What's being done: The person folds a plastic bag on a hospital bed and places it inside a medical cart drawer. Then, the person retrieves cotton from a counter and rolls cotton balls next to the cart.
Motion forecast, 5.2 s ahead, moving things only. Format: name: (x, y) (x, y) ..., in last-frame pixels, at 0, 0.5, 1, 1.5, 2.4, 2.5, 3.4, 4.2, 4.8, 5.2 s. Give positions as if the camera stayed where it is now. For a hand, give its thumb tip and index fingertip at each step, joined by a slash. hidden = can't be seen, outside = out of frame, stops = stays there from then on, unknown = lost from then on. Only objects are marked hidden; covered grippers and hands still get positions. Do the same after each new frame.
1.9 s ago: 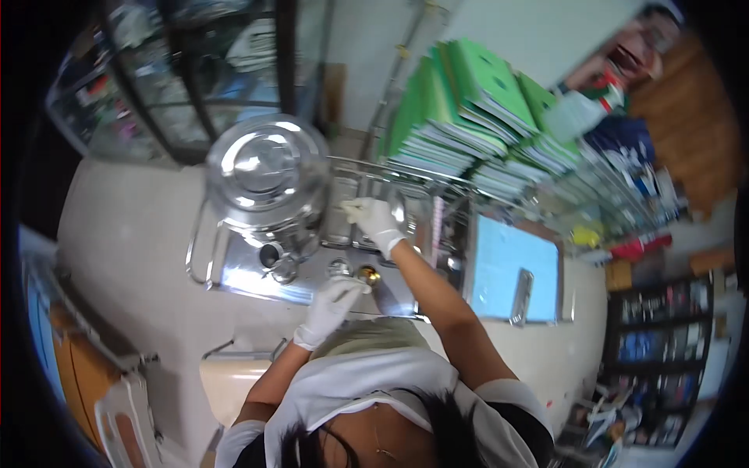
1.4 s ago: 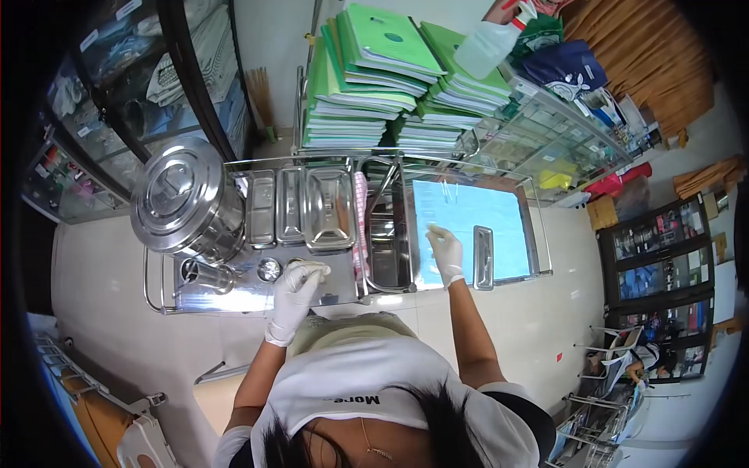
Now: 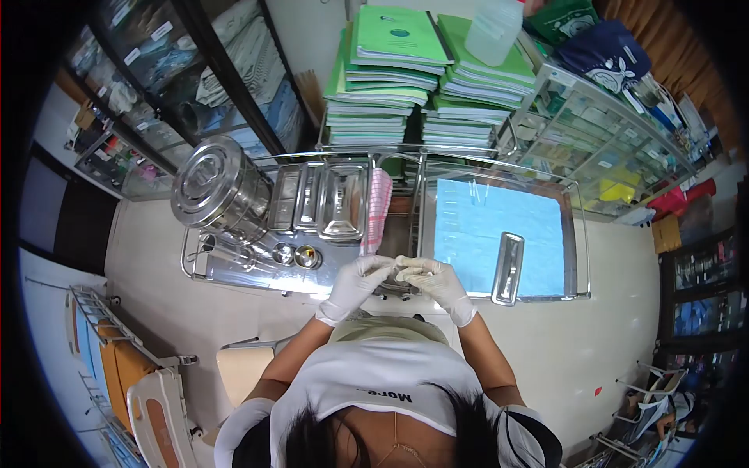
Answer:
beige wooden chair: (242, 372) (242, 372) (242, 372) (242, 372) (242, 372) (242, 372) (242, 372) (256, 385) (296, 403) (348, 416)
white cotton wad: (408, 275) (387, 273) (365, 251) (357, 270) (361, 277) (362, 275) (335, 373) (372, 415) (404, 407) (422, 428)
clear glass slide: (396, 267) (358, 262) (355, 250) (350, 265) (349, 269) (349, 267) hidden hidden hidden hidden
left hand: (386, 271)/(391, 265) (347, 256)/(349, 256) (348, 258)/(350, 260) (346, 268)/(346, 268) (343, 266)/(344, 268) (339, 267)/(341, 270) (293, 386)/(279, 381) (274, 416)/(270, 404) (318, 430)/(316, 415) (377, 440)/(370, 437)
right hand: (407, 277)/(403, 265) (386, 267)/(379, 259) (372, 250)/(368, 238) (356, 270)/(354, 262) (363, 273)/(363, 265) (363, 274)/(362, 267) (328, 372)/(328, 368) (364, 411)/(367, 409) (397, 407)/(397, 404) (415, 429)/(416, 425)

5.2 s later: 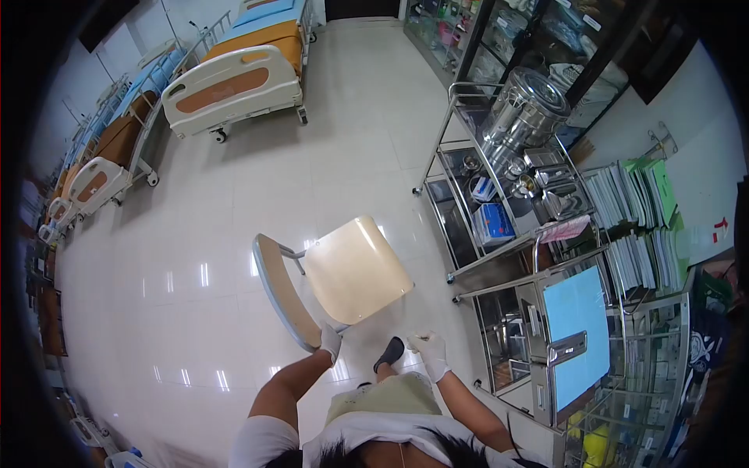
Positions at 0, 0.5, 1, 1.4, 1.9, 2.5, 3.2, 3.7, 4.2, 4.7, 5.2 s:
beige wooden chair: (343, 276) (347, 324) (358, 381) stops
white cotton wad: (413, 344) (401, 379) (464, 352) (536, 328) (567, 298) (504, 305) (464, 276) (478, 302) (479, 314) hidden hidden
clear glass slide: hidden hidden (457, 347) (533, 322) (570, 288) (509, 296) (470, 262) (551, 159) hidden hidden hidden
left hand: (325, 315)/(329, 305) (356, 377)/(353, 369) (451, 350)/(457, 352) (531, 322)/(527, 326) (570, 279)/(565, 281) (509, 290)/(506, 288) (463, 250)/(471, 251) (546, 160)/(545, 156) (548, 156)/(543, 152) (543, 195)/(560, 198) (476, 235)/(487, 241)
right hand: (412, 337)/(412, 337) (398, 375)/(397, 371) (462, 351)/(459, 346) (536, 327)/(531, 325) (568, 296)/(565, 301) (504, 306)/(504, 307) (463, 271)/(463, 274) (476, 297)/(475, 299) (480, 314)/(478, 314) (551, 312)/(557, 313) (561, 301)/(571, 294)

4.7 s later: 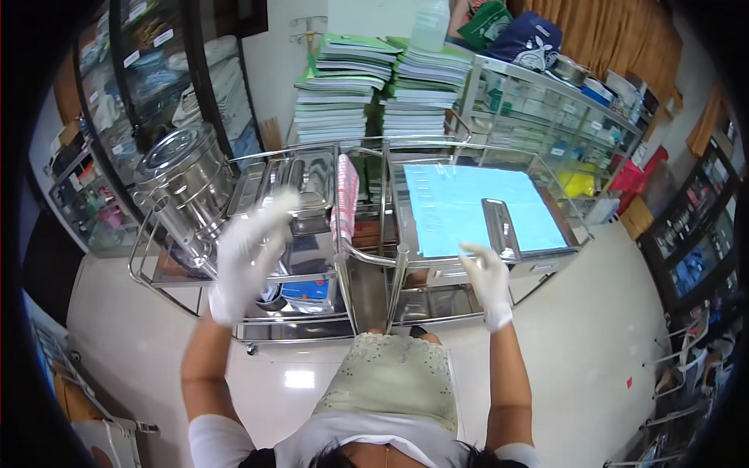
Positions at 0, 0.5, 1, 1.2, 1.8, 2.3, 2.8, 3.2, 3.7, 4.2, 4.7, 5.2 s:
white cotton wad: hidden hidden hidden hidden (394, 313) (395, 322) (398, 328) (425, 343) (429, 347) (432, 350) (415, 338) (427, 344)
clear glass slide: (431, 228) (431, 228) (430, 219) (404, 242) (380, 310) (384, 315) (403, 323) (433, 340) (436, 349) (402, 329) (415, 331) (406, 332)
left hand: (280, 239)/(295, 209) (320, 356)/(332, 343) (326, 352)/(338, 340) (333, 340)/(340, 321) (374, 315)/(376, 311) (378, 314)/(377, 311) (393, 322)/(391, 323) (421, 332)/(418, 334) (413, 335)/(413, 339) (378, 314)/(380, 318) (405, 324)/(404, 326) (402, 321)/(399, 323)
right hand: (464, 260)/(466, 249) (441, 231)/(435, 214) (444, 225)/(440, 212) (432, 243)/(426, 228) (401, 322)/(391, 308) (398, 319)/(390, 308) (401, 332)/(397, 324) (427, 343)/(425, 338) (430, 350)/(429, 348) (428, 357)/(431, 355) (416, 339)/(412, 332) (426, 341)/(424, 336)

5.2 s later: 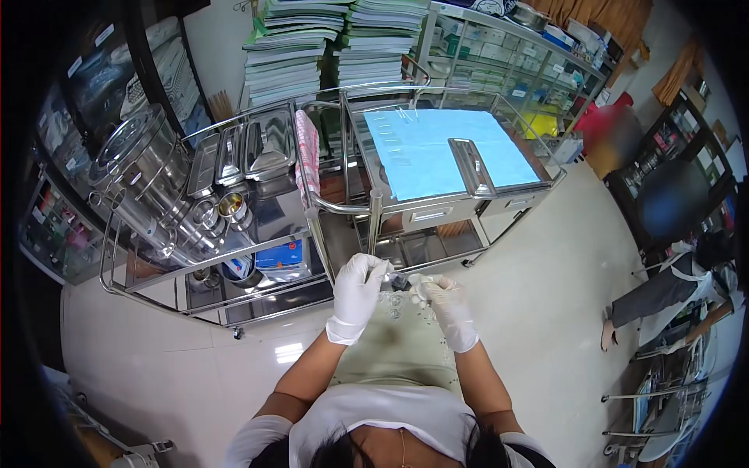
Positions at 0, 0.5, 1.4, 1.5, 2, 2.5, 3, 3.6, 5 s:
white cotton wad: (418, 290) (414, 290) (405, 290) (408, 289) (396, 294) (409, 299) (419, 307) (431, 301) (407, 308)
clear glass slide: (397, 278) (395, 279) (396, 275) (397, 274) (392, 286) (401, 287) (411, 297) (209, 167) hidden
left hand: (387, 270)/(385, 272) (382, 271)/(379, 273) (389, 277)/(385, 278) (387, 277)/(384, 278) (385, 277)/(383, 282) (390, 288)/(390, 287) (398, 299)/(401, 297) (199, 170)/(199, 165) (350, 147)/(346, 137)
right hand: (416, 286)/(413, 282) (416, 286)/(413, 279) (403, 287)/(403, 268) (407, 287)/(405, 269) (401, 290)/(398, 281) (413, 295)/(411, 287) (423, 306)/(418, 296) (430, 305)/(426, 296) (410, 305)/(404, 301)

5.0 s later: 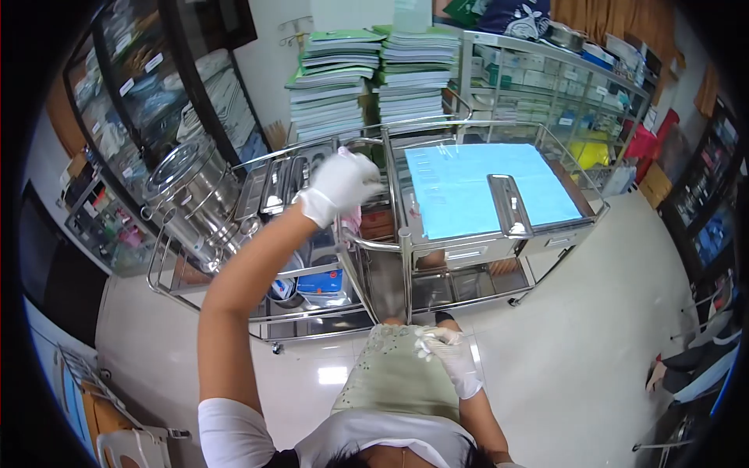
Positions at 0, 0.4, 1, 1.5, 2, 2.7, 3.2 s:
white cotton wad: (425, 345) (454, 347) (478, 341) (487, 321) (450, 299) (460, 206) (397, 270)
clear glass slide: (431, 193) (433, 194) (436, 195) (482, 228) (443, 277) (369, 292) (377, 303)
clear glass slide: hidden hidden hidden (496, 229) (454, 285) (455, 195) (420, 196)
left hand: (375, 187)/(373, 178) (426, 202)/(421, 193) (430, 191)/(423, 187) (458, 227)/(464, 228) (426, 275)/(435, 275) (366, 310)/(377, 306) (372, 306)/(378, 290)
right hand: (427, 343)/(423, 338) (454, 343)/(451, 336) (480, 337)/(477, 332) (488, 320)/(485, 304) (454, 286)/(449, 276) (457, 202)/(460, 193) (398, 268)/(391, 263)

